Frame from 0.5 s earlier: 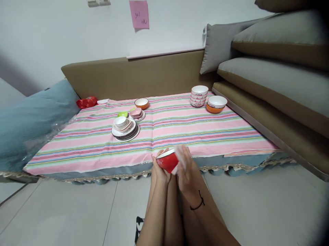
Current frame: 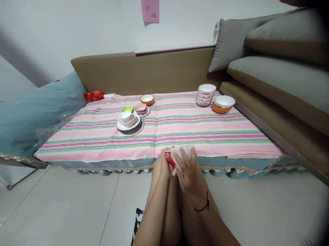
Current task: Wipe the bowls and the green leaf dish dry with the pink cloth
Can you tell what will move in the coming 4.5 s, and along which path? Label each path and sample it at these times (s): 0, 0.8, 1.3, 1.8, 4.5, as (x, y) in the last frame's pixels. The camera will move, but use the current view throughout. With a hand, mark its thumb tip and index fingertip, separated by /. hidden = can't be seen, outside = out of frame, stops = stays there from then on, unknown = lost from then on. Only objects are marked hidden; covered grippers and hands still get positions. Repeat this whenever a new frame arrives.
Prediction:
red floral bowl: (172, 157) (180, 153) (176, 149) (171, 156) (175, 152)
pink cloth: (182, 156) (189, 152) (181, 152) (183, 155) (190, 161)
left hand: (163, 149)/(172, 150) (172, 150)/(179, 148) (164, 149)/(177, 146) (156, 153)/(172, 147) (153, 151)/(167, 142)
right hand: (179, 167)/(176, 153) (190, 157)/(192, 143) (181, 161)/(177, 148) (182, 160)/(180, 145) (187, 170)/(189, 149)

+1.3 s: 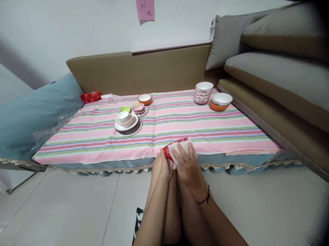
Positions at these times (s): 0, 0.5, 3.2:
red floral bowl: (174, 148) (170, 155) (173, 151)
pink cloth: (179, 151) (180, 153) (187, 160)
left hand: (162, 148)/(175, 145) (154, 152)/(170, 146) (150, 151)/(165, 142)
right hand: (179, 160)/(175, 147) (179, 159)/(178, 144) (184, 169)/(186, 147)

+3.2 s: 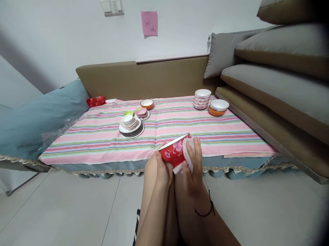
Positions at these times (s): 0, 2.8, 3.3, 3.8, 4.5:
red floral bowl: (174, 150) (173, 129) (169, 128) (164, 127) (167, 128)
pink cloth: (187, 155) (182, 132) (175, 120) (171, 122) (178, 125)
left hand: (154, 150)/(167, 142) (174, 124)/(168, 124) unknown
right hand: (185, 163)/(186, 144) (187, 121)/(183, 119) (178, 121)/(174, 111) (172, 125)/(167, 116) (181, 121)/(177, 114)

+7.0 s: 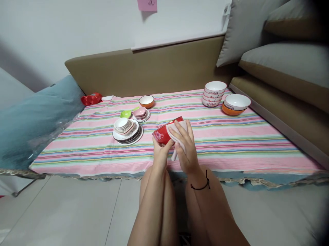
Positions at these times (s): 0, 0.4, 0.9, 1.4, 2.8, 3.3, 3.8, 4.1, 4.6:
pink cloth: (177, 135) (183, 137) (185, 137) (186, 137) (187, 141) (186, 141) (185, 140) stops
left hand: (172, 138)/(162, 130) (176, 140)/(159, 128) (180, 144)/(153, 127) (180, 145)/(152, 126) (181, 151)/(148, 128) (180, 150)/(147, 128) (179, 149)/(147, 128) (180, 147)/(146, 127) (180, 145)/(148, 127)
right hand: (178, 141)/(171, 127) (186, 139)/(182, 123) (184, 141)/(181, 126) (185, 144)/(180, 130) (185, 150)/(179, 140) (185, 149)/(178, 138) (185, 148)/(178, 136) (185, 147)/(178, 135) (187, 144)/(180, 129)

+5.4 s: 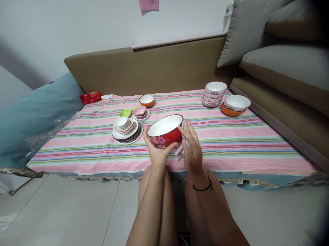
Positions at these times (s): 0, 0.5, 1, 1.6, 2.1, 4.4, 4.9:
red floral bowl: (166, 131) (167, 132) (171, 134) (171, 134) (182, 138) (183, 164) (179, 164)
pink cloth: (181, 141) (186, 138) (184, 137) (181, 136) (197, 143) (193, 164) (192, 165)
left hand: (178, 143)/(147, 126) (174, 139)/(153, 128) (163, 134)/(164, 132) (165, 135)/(167, 129) (175, 142)/(167, 126) (176, 161)/(184, 158) (168, 161)/(182, 157)
right hand: (185, 142)/(178, 127) (188, 137)/(189, 121) unknown

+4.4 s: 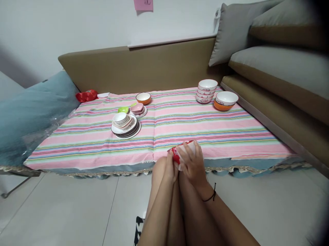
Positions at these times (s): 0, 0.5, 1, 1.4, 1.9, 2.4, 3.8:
red floral bowl: (179, 152) (175, 152) (179, 153) (177, 154) (177, 152) (174, 148) (156, 108)
pink cloth: (187, 150) (187, 151) (190, 156) (185, 152) (188, 160) (182, 156) (160, 101)
left hand: (172, 150)/(179, 147) (165, 150)/(178, 146) (166, 149)/(171, 144) (169, 149)/(177, 147) (164, 149)/(177, 145) (160, 151)/(177, 148) (150, 103)/(151, 102)
right hand: (181, 160)/(177, 148) (182, 158)/(177, 145) (194, 150)/(189, 139) (177, 163)/(170, 154) (190, 159)/(183, 147) (176, 171)/(167, 164) (159, 104)/(159, 93)

